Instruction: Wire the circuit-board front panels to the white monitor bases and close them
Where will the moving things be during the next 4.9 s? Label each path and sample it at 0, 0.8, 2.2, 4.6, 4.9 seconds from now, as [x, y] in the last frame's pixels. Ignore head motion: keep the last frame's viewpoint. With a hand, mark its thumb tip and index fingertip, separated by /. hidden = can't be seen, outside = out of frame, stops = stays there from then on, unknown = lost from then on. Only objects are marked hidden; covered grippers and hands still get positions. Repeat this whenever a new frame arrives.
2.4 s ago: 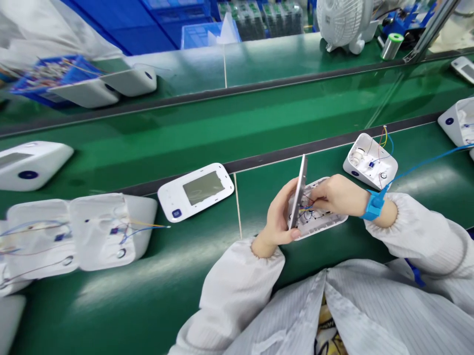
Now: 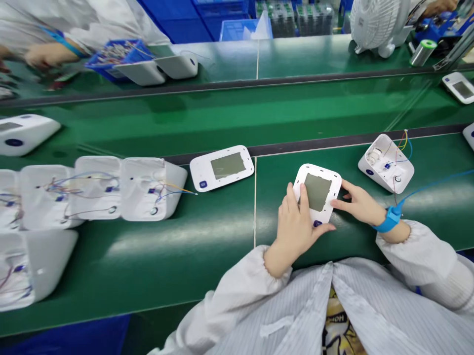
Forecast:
white front panel with screen and circuit board: [316, 195] [309, 195] [288, 207] [285, 76] [285, 76]
white monitor base with wires: [318, 217] hidden hidden [285, 93] [285, 93]
white front panel with screen and circuit board: [460, 88] [460, 88] [460, 88] [305, 163] [293, 176]
left hand: [335, 219]/[301, 179] [306, 164]/[296, 156] [326, 215]/[317, 183] [300, 195]/[309, 179] [288, 202]/[307, 179]
right hand: [329, 201]/[327, 175] [326, 164]/[327, 173] [308, 211]/[296, 179] [329, 148]/[333, 164] [372, 144]/[366, 147]

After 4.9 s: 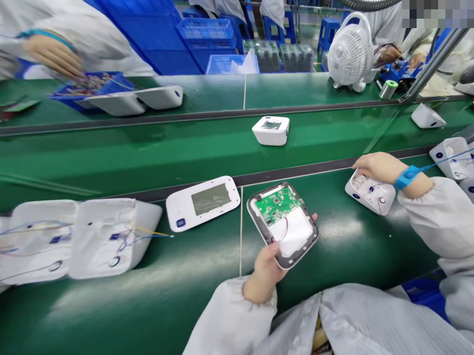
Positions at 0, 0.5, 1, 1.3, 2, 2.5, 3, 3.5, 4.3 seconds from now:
white monitor base with wires: [370, 190] [338, 217] stops
white front panel with screen and circuit board: [283, 224] [214, 241] [147, 264] [236, 236] [281, 223] [283, 222] [287, 220] stops
left hand: [279, 242]/[297, 210] [247, 244]/[246, 205] [198, 260]/[216, 212] [270, 254]/[280, 214] [298, 252]/[310, 222] [301, 251]/[313, 219] [301, 252]/[314, 222] [295, 247]/[310, 228] [302, 244]/[312, 227]
right hand: [356, 171]/[351, 173] [350, 205]/[362, 207] [296, 218]/[291, 217] [303, 224]/[297, 226] [300, 233]/[301, 239] [300, 233]/[303, 240] [302, 232]/[305, 240] [300, 230]/[302, 238] [301, 227]/[302, 233]

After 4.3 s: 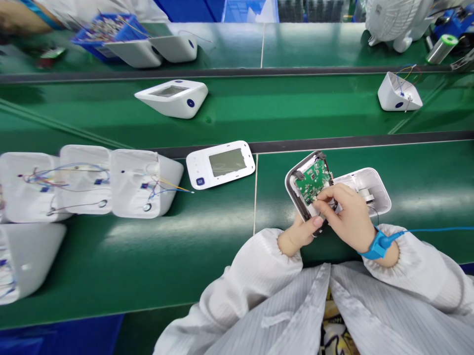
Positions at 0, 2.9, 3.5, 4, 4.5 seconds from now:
white front panel with screen and circuit board: [310, 190] [313, 191] [316, 192] [318, 192] [321, 194]
right hand: [317, 200]/[317, 206] [336, 189]/[334, 197] [333, 190]/[333, 197] [332, 191]/[334, 200] [335, 191]/[333, 161]

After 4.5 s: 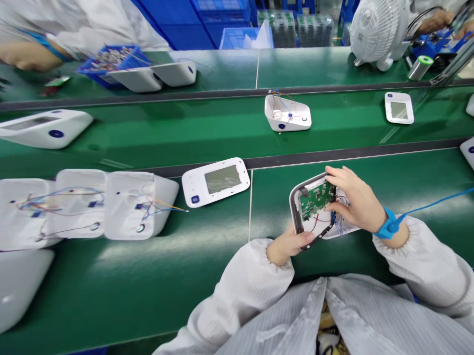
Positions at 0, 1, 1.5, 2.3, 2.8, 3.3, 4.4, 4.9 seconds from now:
white front panel with screen and circuit board: [313, 209] [316, 199] [316, 215] [308, 201] [317, 189] [318, 189] [324, 191] [326, 192]
white monitor base with wires: [287, 112] [287, 112] [260, 124] [403, 167] stops
right hand: [327, 205]/[323, 177] [319, 166]/[306, 136] [277, 143]/[280, 139] [339, 183]/[343, 179] [328, 189]/[330, 193] [331, 189]/[325, 194] [330, 189]/[332, 197] [330, 212]/[331, 211]

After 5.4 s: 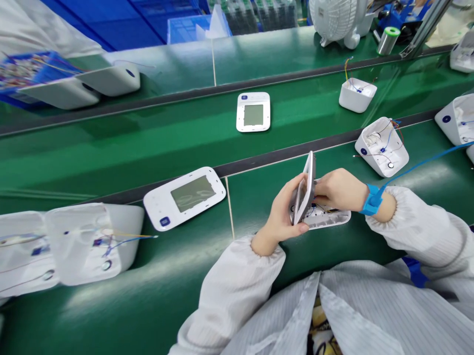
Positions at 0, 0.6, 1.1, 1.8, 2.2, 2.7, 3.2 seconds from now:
white monitor base with wires: [324, 210] [347, 207] [335, 217] [319, 231] hidden hidden hidden
white front panel with screen and circuit board: [304, 188] [323, 205] [330, 202] [315, 208] [315, 208] [319, 204] [317, 216]
left hand: [308, 231]/[304, 176] [317, 231]/[319, 189] [335, 233]/[320, 182] [310, 200]/[283, 173] [302, 174]/[302, 162] [316, 178]/[299, 158] [328, 241]/[317, 207]
right hand: [314, 198]/[313, 203] [325, 191]/[318, 188] [352, 185]/[343, 204] [328, 212]/[324, 184] [327, 208]/[324, 181] [331, 173]/[338, 185] [310, 248]/[284, 219]

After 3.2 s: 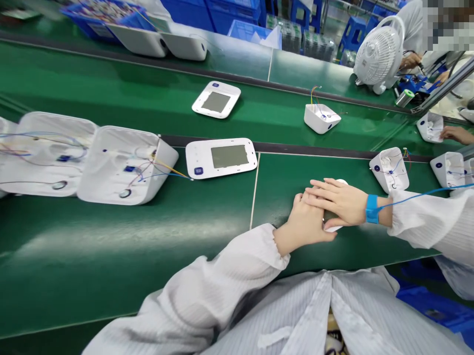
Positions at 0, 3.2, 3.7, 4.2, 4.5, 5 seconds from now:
white front panel with screen and circuit board: [333, 205] [332, 114] stops
white front panel with screen and circuit board: [216, 100] hidden [282, 218] [302, 200] [304, 197] [306, 196]
white monitor base with wires: [321, 118] [343, 204] [346, 200] stops
right hand: [323, 230]/[305, 200] [297, 211]/[297, 216] [325, 206]/[317, 208] [306, 216]/[308, 221] [306, 216]/[308, 221] [310, 212]/[310, 220]

